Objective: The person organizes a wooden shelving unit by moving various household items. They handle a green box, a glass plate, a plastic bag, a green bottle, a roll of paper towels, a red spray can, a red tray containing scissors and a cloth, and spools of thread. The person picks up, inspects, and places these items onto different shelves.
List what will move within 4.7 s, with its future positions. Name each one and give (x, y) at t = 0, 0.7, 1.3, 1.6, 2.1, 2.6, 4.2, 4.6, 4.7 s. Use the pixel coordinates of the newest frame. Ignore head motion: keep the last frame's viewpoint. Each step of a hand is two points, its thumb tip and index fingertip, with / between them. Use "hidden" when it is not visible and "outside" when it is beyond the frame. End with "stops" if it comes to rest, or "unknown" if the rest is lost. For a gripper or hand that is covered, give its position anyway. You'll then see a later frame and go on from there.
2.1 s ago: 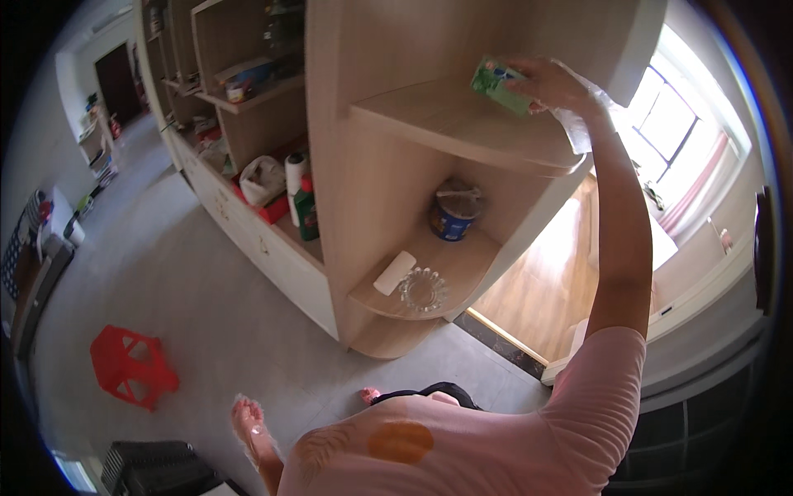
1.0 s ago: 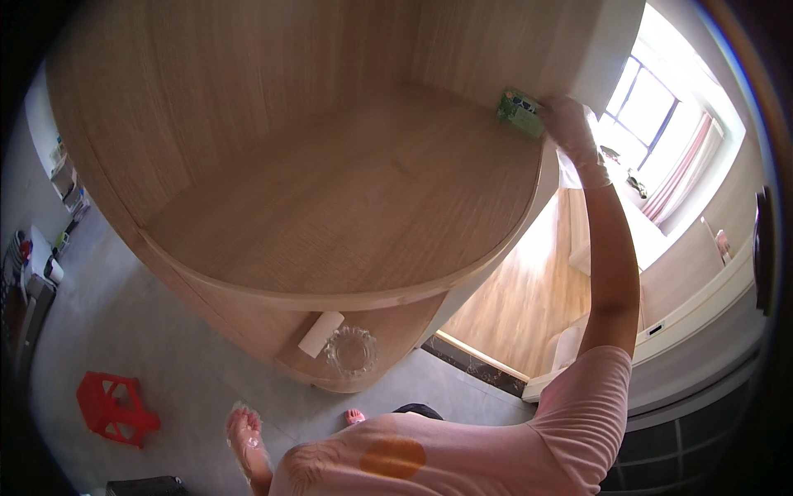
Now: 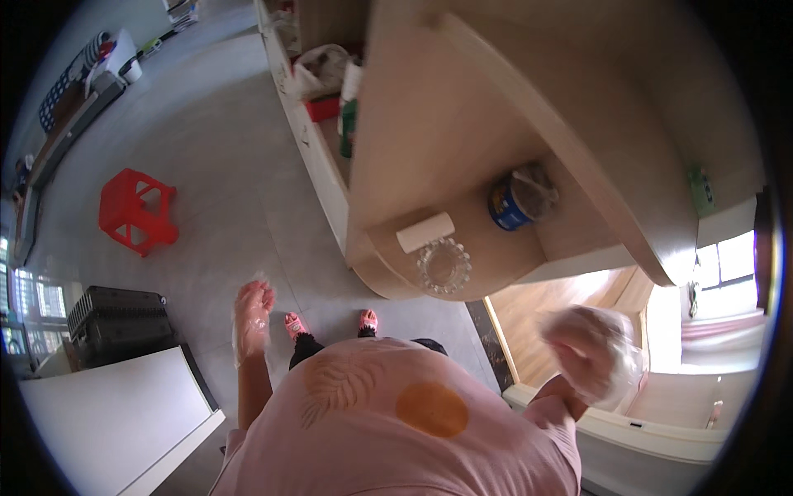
green bottle with red cap: (355, 120) (355, 120) (354, 116) (330, 117) (245, 202) (572, 475) outside outside outside
left hand: (258, 287)/(259, 282) (163, 274)/(164, 270) (173, 208)/(177, 207) (219, 202)/(222, 196) (244, 246)/(264, 214) (401, 370)/(449, 350) (485, 1)/(556, 6) (257, 22)/(272, 7) (326, 98)/(317, 78)
right hand: (578, 296)/(581, 291) (282, 185)/(281, 175) (374, 102)/(406, 91) (354, 104)/(376, 87) (233, 231)/(289, 180) (531, 470)/(611, 428) (571, 10)/(587, 8) (631, 57)/(642, 35) (714, 135)/(722, 96)

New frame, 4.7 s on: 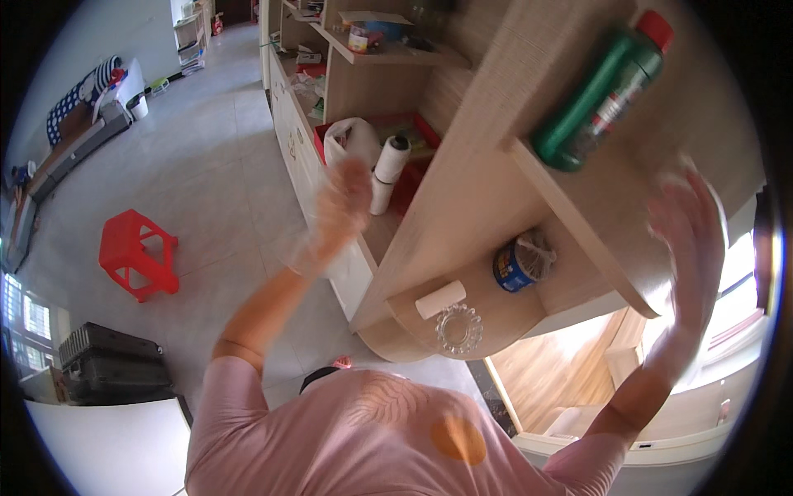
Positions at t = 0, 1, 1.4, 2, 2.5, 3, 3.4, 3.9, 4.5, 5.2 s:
stacked white thread spools: (388, 175) (389, 179) (364, 207) (332, 223) (427, 282) (573, 347) (662, 339) (727, 210) (658, 124) (643, 115)
left hand: (367, 183)/(358, 162) (396, 195)/(378, 167) (376, 219)/(363, 191) (340, 249)/(331, 204) (439, 329)/(439, 274) (593, 394)/(608, 330) (664, 381)/(671, 322) (736, 219)/(720, 177) (670, 130)/(652, 121) (642, 130)/(623, 114)
right hand: (673, 211)/(684, 172) (500, 394)/(500, 381) (361, 252)/(382, 237) (340, 267)/(360, 226) (430, 337)/(452, 293) (559, 394)/(581, 350) (654, 400)/(667, 342) (722, 242)/(711, 207) (650, 136)/(649, 127) (631, 133)/(630, 129)

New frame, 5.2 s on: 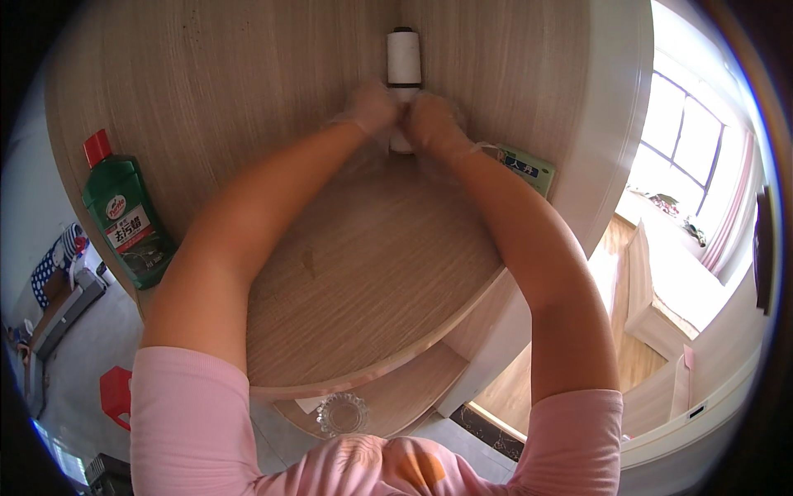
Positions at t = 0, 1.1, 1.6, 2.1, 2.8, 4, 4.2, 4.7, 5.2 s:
stacked white thread spools: (404, 87) (398, 110) (402, 92) stops
red thread spool: hidden hidden hidden (221, 332) (263, 321) (212, 445) (340, 495) (476, 13) outside
left hand: (410, 104)/(384, 107) (414, 123)/(420, 79) unknown
right hand: (406, 118)/(409, 114) (596, 306)/(593, 287) outside/(426, 486) (245, 457)/(250, 444) (213, 442)/(228, 434) (229, 465)/(223, 425) outside/(390, 440) outside/(485, 3) outside

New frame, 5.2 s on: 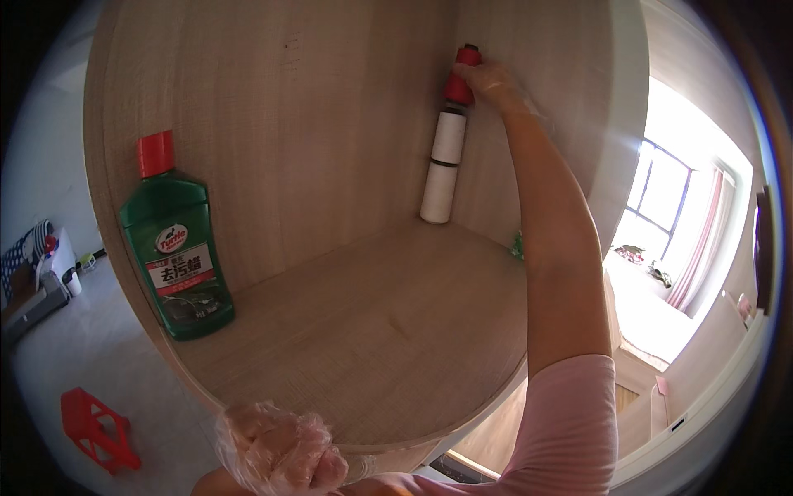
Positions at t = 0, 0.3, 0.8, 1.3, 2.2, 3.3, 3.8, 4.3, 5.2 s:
red tray: (229, 324) (229, 324) (229, 324) (229, 324) (229, 324) (229, 324) (229, 324) (228, 324) (152, 366)
bundle of wooden skewers: (224, 336) (224, 336) (224, 336) (224, 336) (224, 336) (224, 336) (224, 336) (226, 338) (144, 379)
white cloth bag with red print: (191, 326) (191, 326) (191, 326) (191, 326) (191, 326) (191, 326) (191, 326) (192, 321) (118, 379)
left hand: (340, 437)/(343, 429) (340, 433)/(345, 426) (324, 440)/(329, 433) (129, 475)/(120, 463) (83, 454)/(81, 448) (122, 340)/(125, 339) (184, 333)/(194, 347) (190, 337)/(206, 341) (128, 396)/(141, 403)
right hand: (453, 63)/(472, 65) (449, 72)/(467, 80) (450, 93)/(473, 95) (501, 112)/(509, 108) (186, 487)/(187, 483) (206, 371)/(222, 369) (207, 375)/(215, 372) (213, 373)/(218, 371) (148, 433)/(155, 435)

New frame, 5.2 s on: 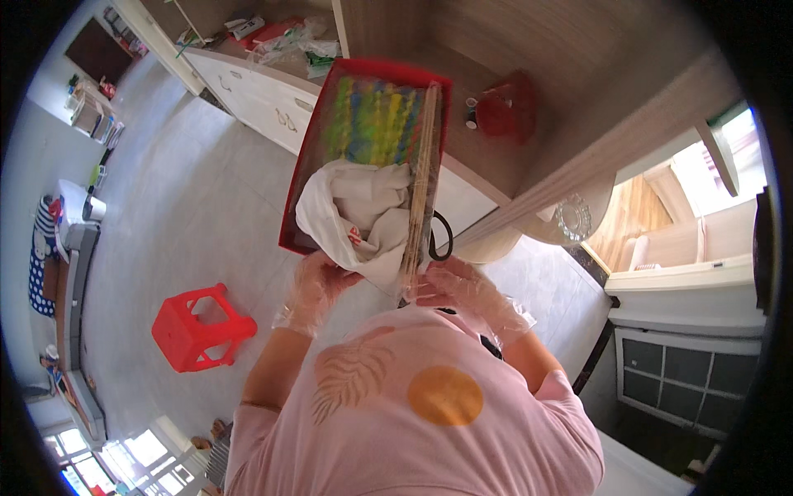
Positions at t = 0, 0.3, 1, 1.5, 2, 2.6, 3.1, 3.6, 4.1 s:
red tray: (364, 167) (345, 270) (452, 338) (549, 349) (526, 349) (436, 328) (450, 318) (453, 323) (463, 326)
bundle of wooden skewers: (423, 186) (397, 273) (503, 356) (626, 395) (669, 335) (556, 199) (552, 172) (543, 157) (546, 171)
white cloth bag with red print: (356, 219) (338, 304) (422, 352) (512, 363) (485, 371) (427, 363) (446, 355) (455, 359) (467, 359)
left hand: (331, 244)/(346, 239) (322, 319)/(336, 311) (396, 361)/(403, 351) (476, 380)/(482, 363) (452, 390)/(454, 368) (409, 390)/(411, 374) (432, 388)/(430, 371) (441, 390)/(437, 371) (456, 389)/(448, 368)
right hand: (433, 271)/(424, 270) (409, 343)/(388, 337) (452, 386)/(443, 396) (565, 412)/(556, 418) (613, 346)/(602, 355) (509, 215)/(503, 222) (503, 202)/(505, 200) (504, 185)/(504, 179) (541, 157)/(542, 156)

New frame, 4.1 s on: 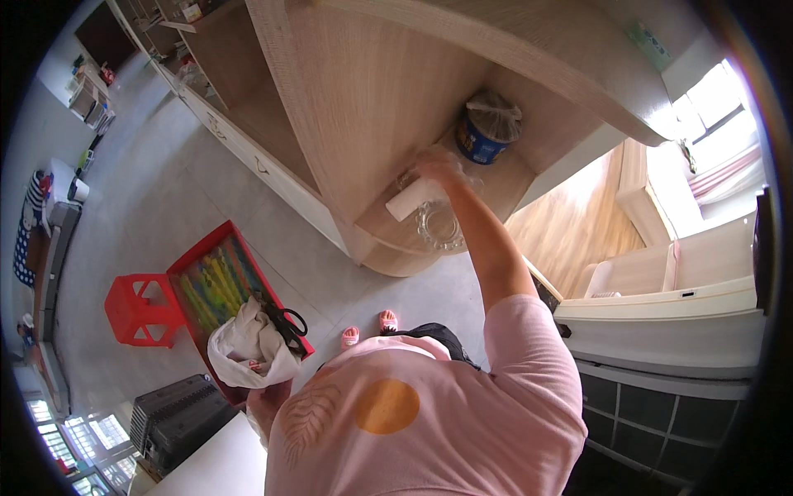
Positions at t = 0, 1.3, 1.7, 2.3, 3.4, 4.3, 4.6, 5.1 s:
red tray: (235, 310) (252, 298) (251, 297) (257, 294) (251, 308) (253, 300) (247, 304) (272, 302)
clear glass dish: (440, 223) (443, 220) (445, 212) (461, 201) (489, 165) (487, 154) stops
small white roll: (410, 198) (410, 198) (410, 198) (410, 198) (410, 198) (410, 198) (360, 184) (423, 162)
white cloth bag with red print: (252, 347) (261, 338) (260, 336) (260, 333) (260, 347) (266, 341) (267, 349) (267, 350)
left hand: (259, 380)/(262, 359) (256, 364)/(265, 351) (256, 364)/(268, 351) (258, 362)/(271, 351) (277, 374)/(281, 355) (281, 376)/(273, 358) (269, 379)/(270, 357) (242, 380)/(256, 372)
right hand: (425, 158)/(430, 157) (430, 250)/(433, 239) (453, 235)/(448, 236) (460, 213)/(462, 215) (503, 180)/(499, 175) (451, 174)/(450, 171) (370, 182)/(366, 167) (398, 184)/(389, 168)

